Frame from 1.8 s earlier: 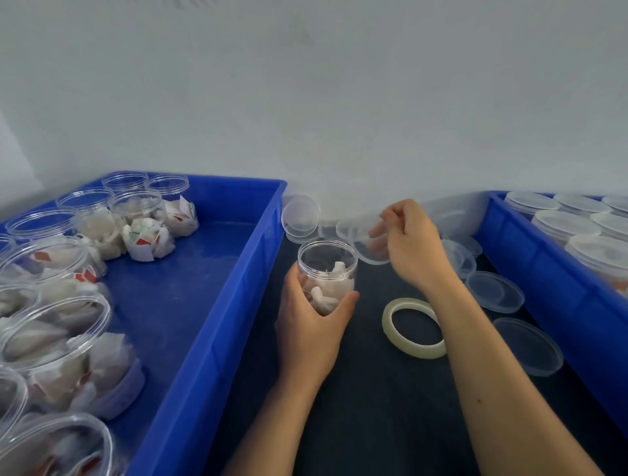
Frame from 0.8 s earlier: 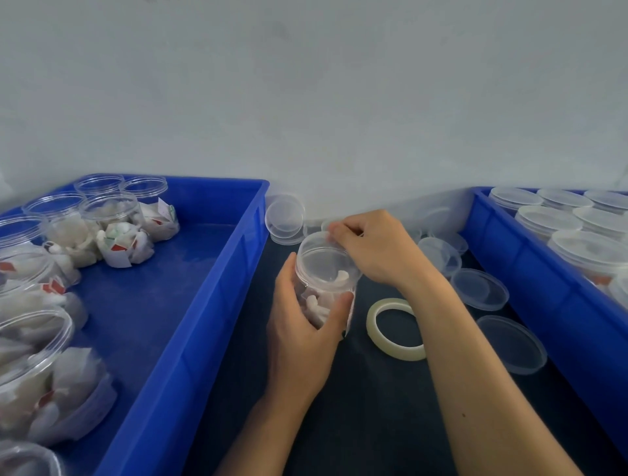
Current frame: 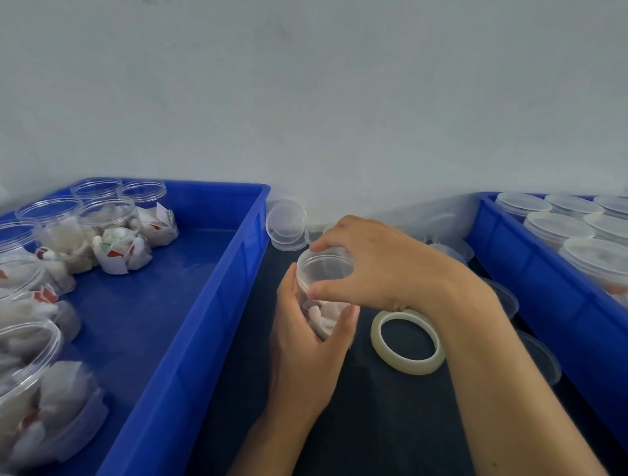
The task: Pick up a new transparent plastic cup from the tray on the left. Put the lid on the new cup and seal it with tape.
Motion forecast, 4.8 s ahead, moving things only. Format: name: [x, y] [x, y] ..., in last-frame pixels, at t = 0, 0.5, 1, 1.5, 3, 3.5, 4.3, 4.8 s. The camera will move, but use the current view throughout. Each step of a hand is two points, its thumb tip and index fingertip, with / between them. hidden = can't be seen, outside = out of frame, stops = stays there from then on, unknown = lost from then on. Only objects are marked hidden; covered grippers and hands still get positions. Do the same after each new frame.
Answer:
roll of clear yellowish tape: [408, 341] [408, 341] [408, 341] [408, 341] [408, 341] [408, 341] [405, 324] [398, 297]
left hand: [356, 307]/[309, 261] [359, 316]/[315, 266] [361, 318]/[320, 271] [362, 324]/[325, 279] [361, 319]/[331, 277] [364, 323]/[316, 271] [352, 316]/[290, 261] [360, 309]/[357, 291]
right hand: [306, 290]/[305, 249] [337, 295]/[299, 258] [310, 275]/[313, 219] [299, 268]/[324, 234] [305, 302]/[321, 227] [371, 248]/[367, 249] [389, 325]/[376, 306] [389, 300]/[391, 281]

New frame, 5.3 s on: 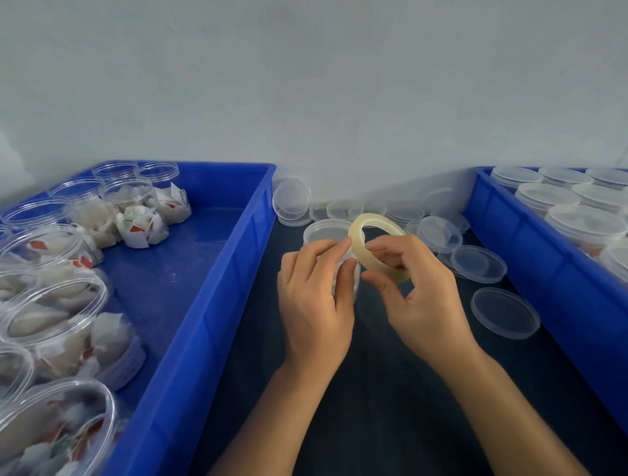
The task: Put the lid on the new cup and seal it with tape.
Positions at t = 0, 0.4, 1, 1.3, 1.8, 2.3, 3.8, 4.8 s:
left hand: [347, 259]/[341, 240] [358, 262]/[345, 251] [347, 258]/[340, 258] [348, 259]/[338, 260] [354, 261]/[342, 245] [352, 263]/[342, 265] [346, 269]/[338, 280] [357, 269]/[324, 229]
right hand: [367, 275]/[369, 248] [370, 275]/[369, 255] [371, 278]/[373, 276] [368, 278]/[371, 278] [373, 273]/[384, 274] [369, 274]/[377, 277] [375, 261]/[374, 267] [380, 265]/[376, 273]

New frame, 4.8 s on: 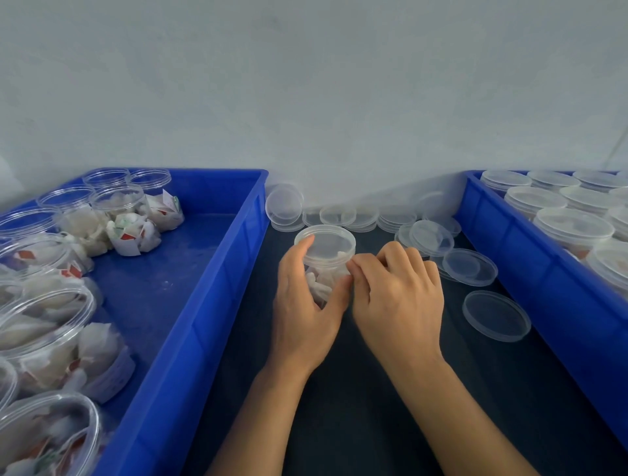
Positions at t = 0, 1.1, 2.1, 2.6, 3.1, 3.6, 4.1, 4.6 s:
clear plastic cup with white packets: [326, 273] [327, 290] [330, 299] [326, 296] [326, 300] [330, 311] [332, 303] [327, 296]
translucent round plastic lid: [325, 243] [324, 246] [333, 253] [331, 252] [332, 256] [342, 265] [344, 260] [333, 255]
roll of clear yellowish tape: hidden [373, 261] [389, 277] [388, 277] [387, 276] [388, 279] [390, 283] [377, 295]
left hand: [348, 274]/[315, 235] [323, 260]/[312, 241] [326, 258]/[320, 235] [336, 258]/[321, 232] [325, 257]/[327, 244] [322, 259]/[331, 251] [313, 249]/[320, 252] [327, 252]/[319, 248]
right hand: [371, 270]/[367, 278] [371, 260]/[368, 258] [364, 260]/[367, 258] [357, 267]/[361, 250] [369, 267]/[362, 243] [362, 277]/[359, 255] [364, 267]/[357, 275] [363, 275]/[348, 276]

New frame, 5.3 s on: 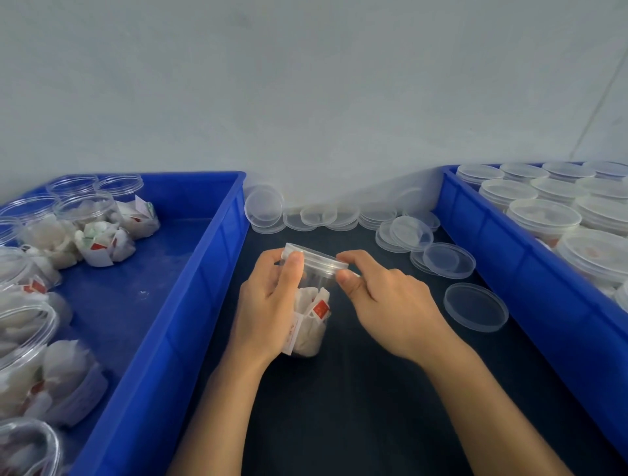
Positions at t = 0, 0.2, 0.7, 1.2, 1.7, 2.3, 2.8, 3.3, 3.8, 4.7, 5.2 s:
clear plastic cup with white packets: [309, 305] [311, 306] [308, 290] [306, 298] [307, 302] [296, 303] [302, 311] [302, 305] [300, 305] [302, 304] [303, 310]
left hand: [291, 250]/[301, 254] [300, 253]/[296, 252] [330, 264]/[299, 243] [318, 261]/[300, 253] [320, 267]/[293, 245] [310, 260]/[295, 259] [305, 263]/[303, 261] [327, 267]/[290, 238] [309, 260]/[284, 236] [319, 264]/[289, 239] [302, 261]/[292, 250]
right hand: [343, 268]/[339, 259] [344, 269]/[340, 257] [351, 272]/[337, 258] [347, 269]/[337, 254] [341, 271]/[335, 256] [342, 273]/[328, 251] [339, 274]/[333, 259] [341, 272]/[334, 260] [344, 271]/[333, 250] [346, 272]/[330, 252] [345, 268]/[331, 243]

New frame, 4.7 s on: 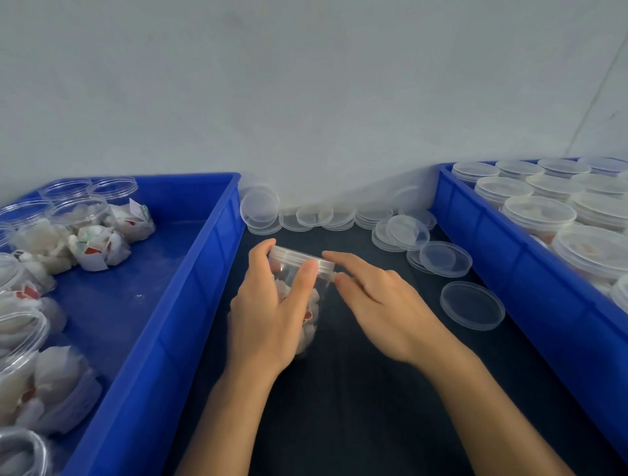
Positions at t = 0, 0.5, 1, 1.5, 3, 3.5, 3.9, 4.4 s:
clear plastic cup with white packets: [296, 305] [297, 312] [299, 313] [293, 313] [298, 320] [300, 315] [295, 320] [297, 324]
left hand: [312, 265]/[283, 240] [295, 262]/[286, 251] [313, 269]/[278, 243] [296, 266]/[274, 242] [295, 269]/[292, 253] [314, 274]/[286, 235] [287, 265]/[287, 246] [289, 266]/[291, 245]
right hand: [341, 273]/[324, 253] [340, 268]/[326, 244] [336, 272]/[322, 257] [334, 269]/[326, 257] [332, 275]/[324, 259] [325, 273]/[323, 259] [334, 278]/[325, 256] [331, 278]/[326, 271]

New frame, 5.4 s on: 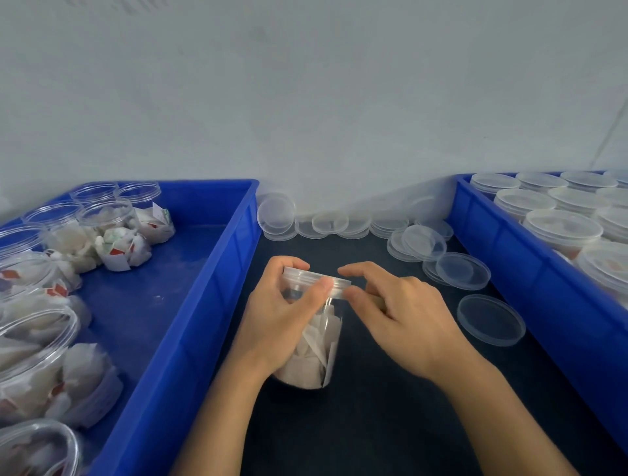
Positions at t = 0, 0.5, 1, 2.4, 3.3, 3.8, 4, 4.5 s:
clear plastic cup with white packets: [311, 333] [308, 333] [299, 320] [304, 336] [316, 345] stops
translucent round plastic lid: [317, 283] [316, 283] [305, 273] [307, 283] [314, 288] [323, 290] [323, 291] [318, 292]
roll of clear yellowish tape: [375, 302] [376, 305] [378, 306] [384, 301] [383, 302] [383, 317] [380, 319] [376, 317]
left hand: [328, 282]/[312, 269] [327, 288]/[313, 268] [333, 288]/[294, 254] [329, 292]/[303, 270] [317, 294]/[317, 283] [323, 298]/[322, 272] [329, 297]/[320, 287] [333, 295]/[313, 284]
right hand: [352, 288]/[339, 271] [343, 289]/[336, 268] [344, 286]/[376, 311] [346, 291]/[392, 315] [363, 298]/[398, 318] [355, 322]/[384, 340] [355, 323]/[383, 343] [346, 315]/[374, 334]

